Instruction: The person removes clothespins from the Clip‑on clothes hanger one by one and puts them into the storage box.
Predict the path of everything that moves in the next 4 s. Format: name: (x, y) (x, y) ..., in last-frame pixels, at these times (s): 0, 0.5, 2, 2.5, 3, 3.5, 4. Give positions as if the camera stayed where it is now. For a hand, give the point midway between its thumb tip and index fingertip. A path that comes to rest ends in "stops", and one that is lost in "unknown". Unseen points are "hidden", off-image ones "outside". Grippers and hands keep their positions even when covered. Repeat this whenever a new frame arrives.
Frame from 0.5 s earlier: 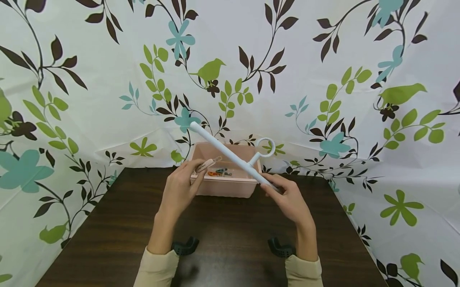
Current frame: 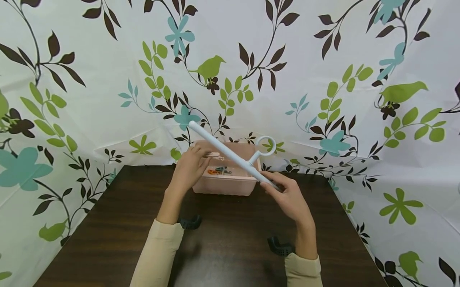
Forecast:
white clip-on clothes hanger: (244, 164) (244, 163) (232, 180) (225, 201) (219, 214) stops
left hand: (209, 156) (214, 154) (203, 165) (201, 202) (193, 219) stops
right hand: (260, 181) (260, 180) (249, 192) (239, 211) (246, 222) stops

